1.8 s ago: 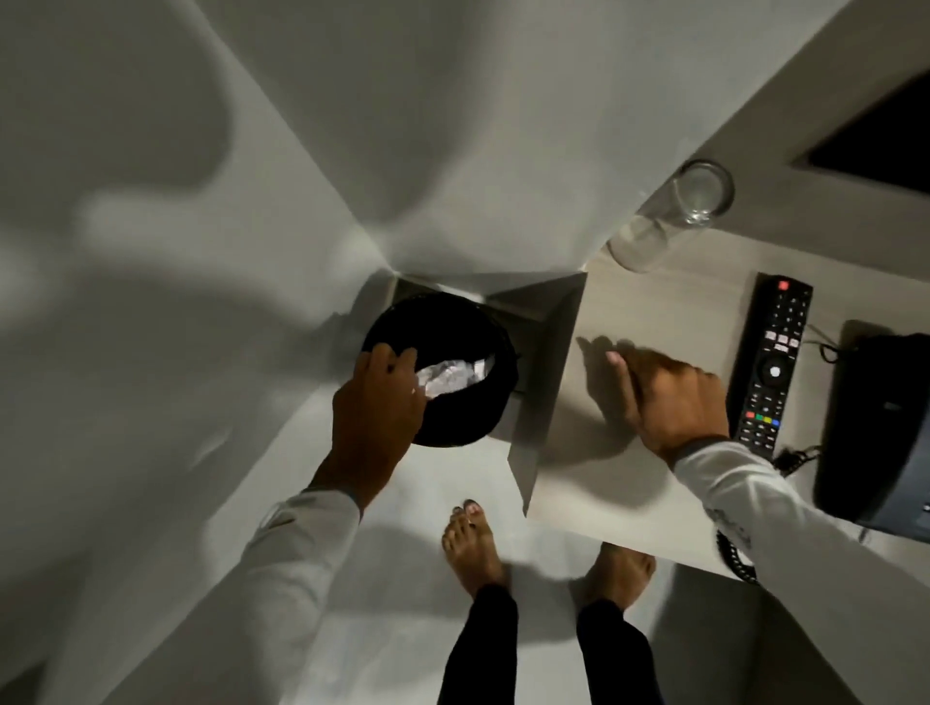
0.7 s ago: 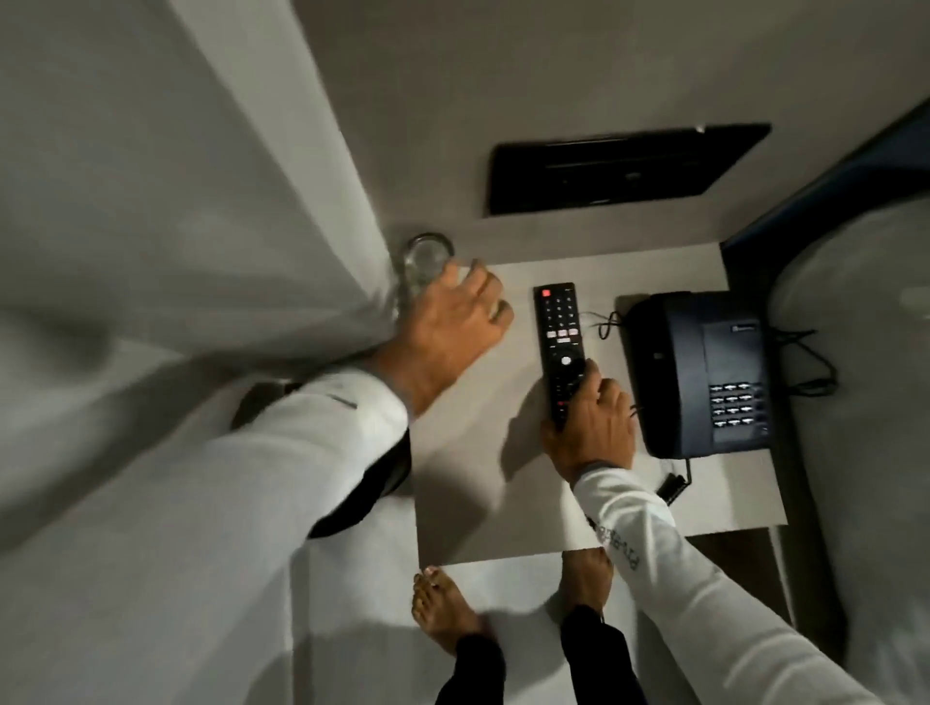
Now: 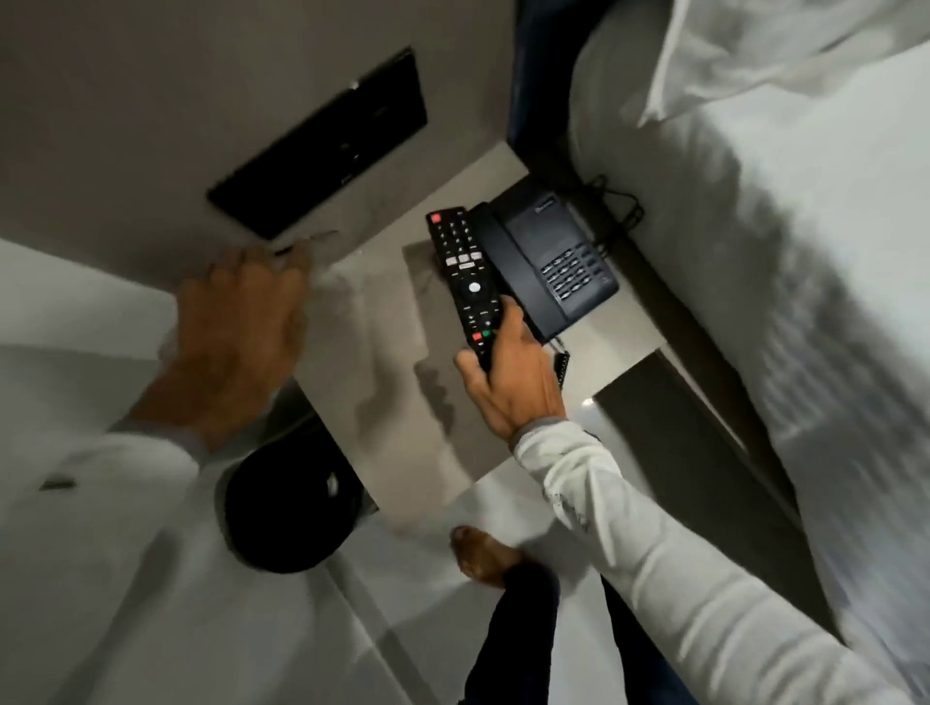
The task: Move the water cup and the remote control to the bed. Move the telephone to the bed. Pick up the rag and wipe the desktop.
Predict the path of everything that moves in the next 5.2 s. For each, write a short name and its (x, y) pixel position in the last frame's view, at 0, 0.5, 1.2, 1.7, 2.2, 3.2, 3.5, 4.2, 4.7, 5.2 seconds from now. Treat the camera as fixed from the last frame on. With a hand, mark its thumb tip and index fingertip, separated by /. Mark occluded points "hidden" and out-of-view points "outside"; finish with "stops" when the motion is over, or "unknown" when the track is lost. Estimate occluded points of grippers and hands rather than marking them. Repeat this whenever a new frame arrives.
clear drinking glass: (298, 269) outside outside outside stops
black remote control: (471, 288) outside outside outside stops
black corded telephone: (546, 259) (546, 259) (546, 259) (546, 259) (536, 281) outside outside stops
left hand: (284, 311)/(286, 260) outside outside (683, 251)/(626, 193) (545, 318)/(519, 307) outside outside outside outside outside
right hand: (462, 350)/(499, 302) outside outside (776, 232)/(801, 194) (586, 287)/(592, 275) outside outside outside outside outside/(331, 701)

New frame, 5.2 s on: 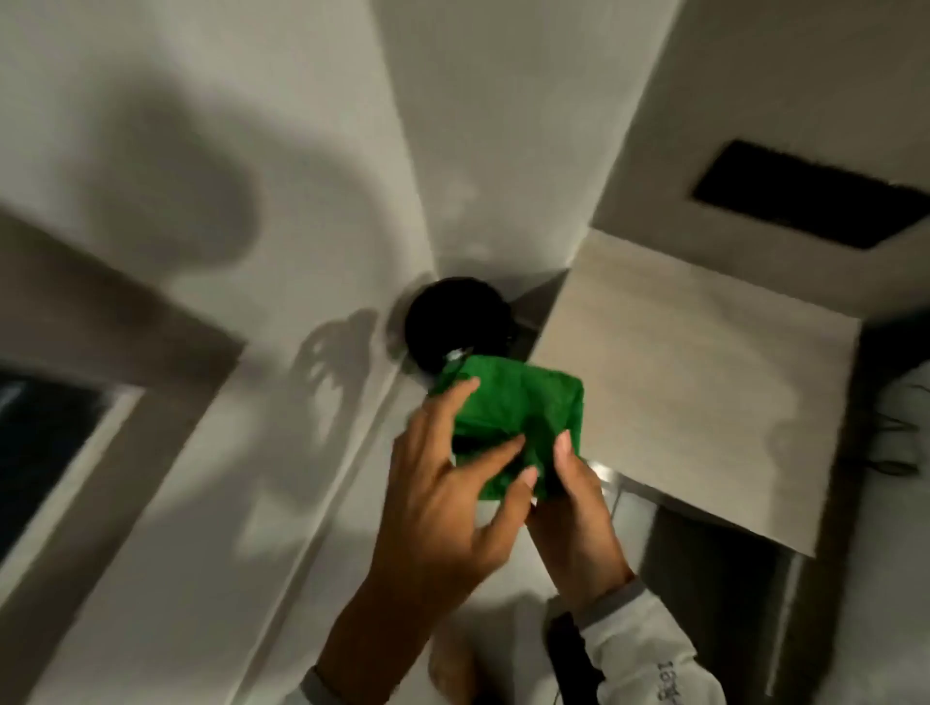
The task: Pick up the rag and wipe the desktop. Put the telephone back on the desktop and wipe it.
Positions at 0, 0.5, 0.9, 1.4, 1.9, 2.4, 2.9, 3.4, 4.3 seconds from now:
black corded telephone: outside outside outside outside outside outside outside outside (817, 422)
green rag: (511, 422) (850, 476) (754, 444) (746, 352) (698, 275) (597, 290) (727, 303) stops
left hand: (529, 468)/(523, 435) (636, 456)/(625, 436) (516, 355)/(516, 320) (507, 321)/(510, 288) (509, 302)/(506, 278) (535, 292)/(532, 269) outside outside (780, 427)/(780, 398)
right hand: (539, 427)/(503, 410) (793, 504)/(828, 492) (698, 448)/(747, 448) (712, 369)/(754, 359) (653, 280)/(704, 266) (587, 303)/(614, 280) outside outside (897, 447)/(912, 451)

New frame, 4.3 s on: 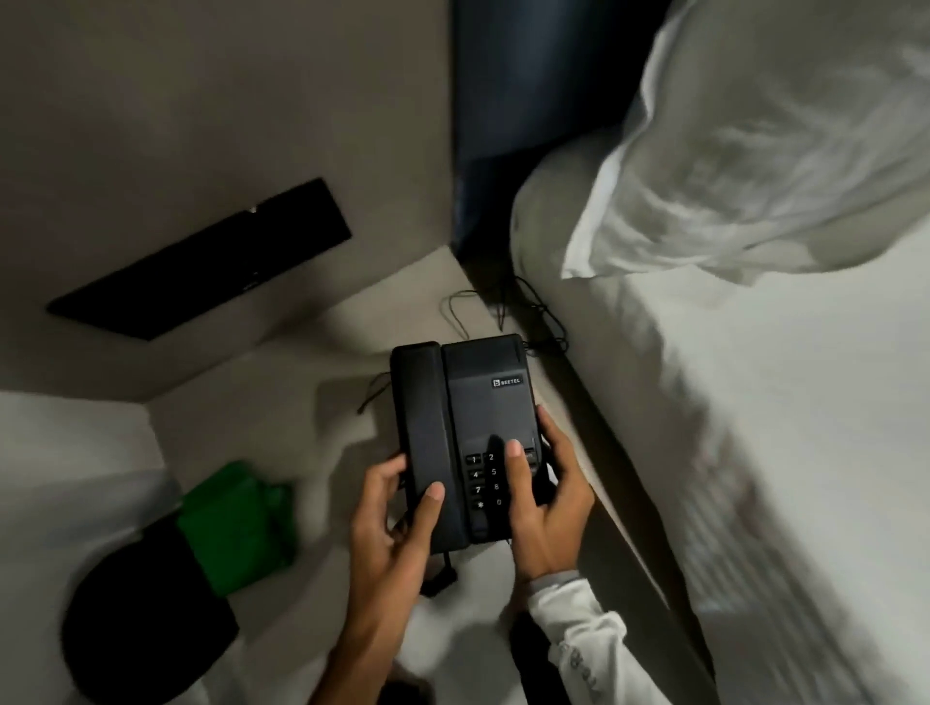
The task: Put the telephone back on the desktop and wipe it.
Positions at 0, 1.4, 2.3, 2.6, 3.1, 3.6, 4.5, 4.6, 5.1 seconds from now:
black corded telephone: (465, 440) (477, 379) stops
green rag: (237, 526) (205, 541) (431, 338) (433, 355) (496, 444) (537, 335) (510, 370) (520, 386) (554, 438)
left hand: (440, 489)/(419, 457) (227, 550)/(193, 533) (425, 417)/(388, 365) (427, 413)/(402, 375) (433, 414)/(391, 358) (449, 410)/(400, 351) (468, 407)/(426, 354) stops
right hand: (516, 437)/(538, 399) (246, 531)/(267, 501) (460, 363)/(437, 301) (430, 397)/(417, 336) (497, 482)/(476, 439) (550, 370)/(542, 320) (499, 392)/(484, 351) (506, 408)/(493, 364) (537, 489)/(541, 425)

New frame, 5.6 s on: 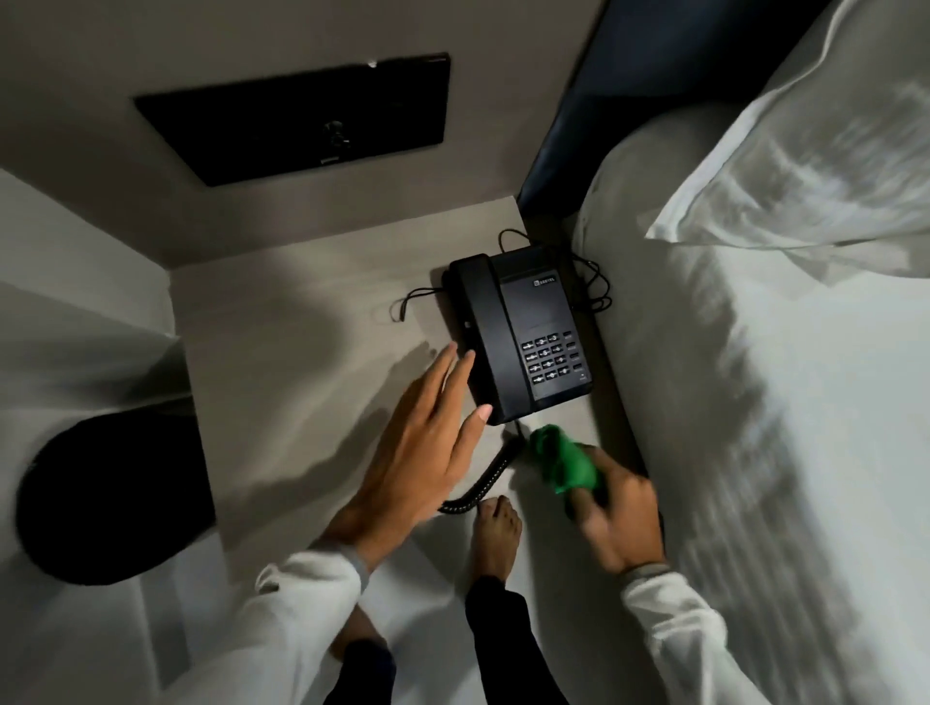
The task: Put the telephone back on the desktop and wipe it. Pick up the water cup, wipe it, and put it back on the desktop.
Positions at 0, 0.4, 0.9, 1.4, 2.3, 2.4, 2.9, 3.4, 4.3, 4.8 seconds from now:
clear drinking glass: hidden hidden hidden outside (705, 443) (559, 425) (324, 433) (367, 436) (312, 416) (314, 443)
green rag: (562, 461) (359, 460) (251, 443) (251, 443) (251, 443) (251, 443) (314, 446) (310, 439) (282, 348) (293, 416)
left hand: (487, 408)/(472, 353) (313, 464)/(297, 445) (338, 383)/(313, 318) outside (611, 366)/(609, 295) (453, 367)/(439, 308) (264, 457)/(210, 421) (338, 458)/(299, 403) (224, 391)/(234, 314) (186, 486)/(236, 426)
right hand: (572, 498)/(565, 458) (324, 428)/(319, 426) (391, 384)/(420, 313) outside (646, 467)/(712, 396) (534, 453)/(554, 370) (340, 395)/(338, 373) (388, 401)/(365, 385) (313, 379)/(290, 376) (296, 395)/(275, 391)

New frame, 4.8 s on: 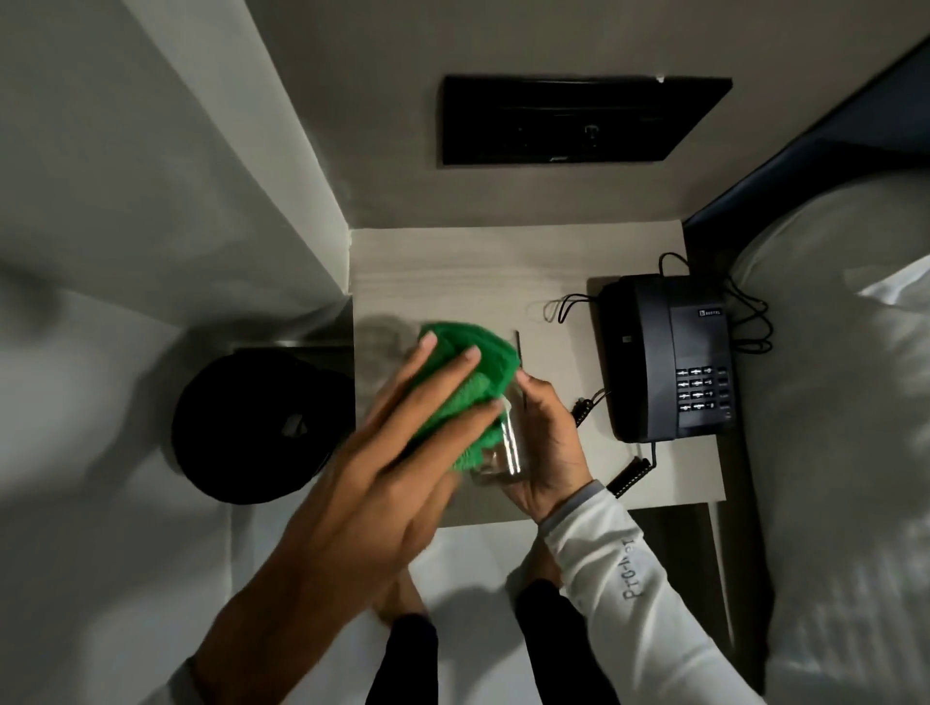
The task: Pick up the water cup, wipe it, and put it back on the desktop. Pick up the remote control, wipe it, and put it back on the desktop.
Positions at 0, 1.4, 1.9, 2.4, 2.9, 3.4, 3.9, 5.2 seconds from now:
clear drinking glass: (501, 422) (369, 247) (366, 234) stops
black remote control: outside outside outside outside outside outside outside (487, 325)
green rag: (462, 390) (338, 389) (337, 382) (609, 315) outside outside outside (449, 381)
left hand: (449, 439)/(485, 393) (312, 421)/(340, 379) (313, 419)/(341, 372) (713, 400)/(734, 318) outside outside outside (431, 364)/(460, 288)
right hand: (502, 373)/(462, 364) (352, 258)/(383, 214) (352, 257)/(386, 178) (838, 349)/outside outside outside outside (495, 316)/(440, 305)

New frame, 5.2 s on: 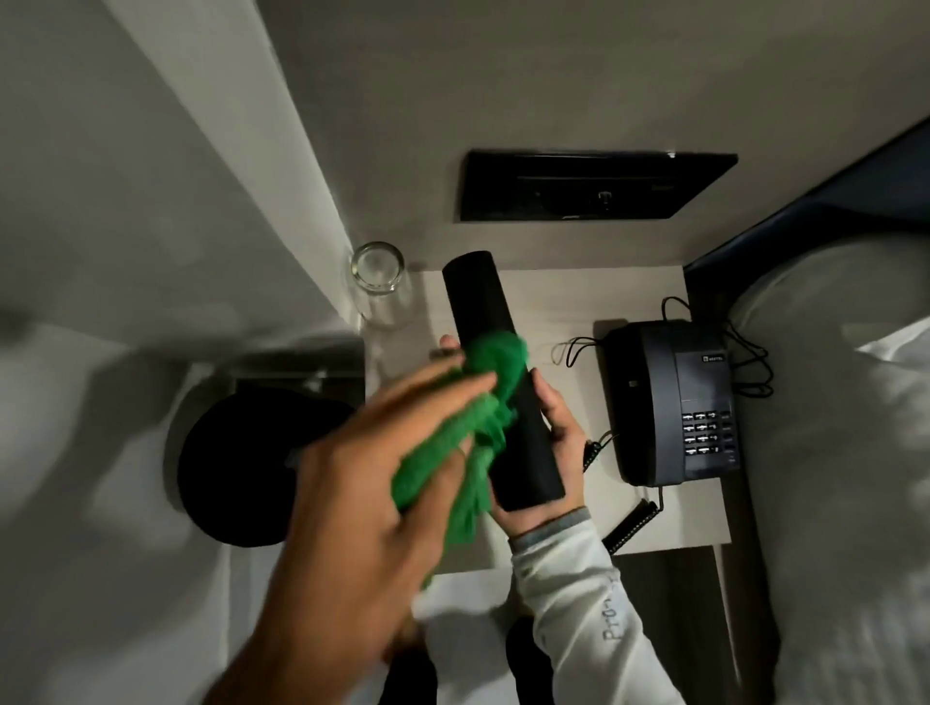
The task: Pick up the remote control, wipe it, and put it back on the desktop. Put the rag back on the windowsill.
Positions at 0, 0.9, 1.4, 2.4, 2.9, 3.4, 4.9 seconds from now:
black remote control: (503, 381) (502, 446) (512, 462) (521, 397) (523, 378) (525, 387) hidden
green rag: (465, 436) (460, 356) (495, 380) (495, 567) (510, 555) (490, 665) hidden
left hand: (463, 445)/(494, 374) (445, 382)/(467, 322) (482, 422)/(515, 365) (499, 585)/(525, 533) (513, 568)/(523, 509) (489, 644)/(500, 589) unknown
right hand: (512, 375)/(456, 359) (515, 424)/(487, 394) (517, 432)/(493, 394) (539, 351)/(528, 353) (495, 431)/(533, 368) (522, 434)/(555, 403) unknown

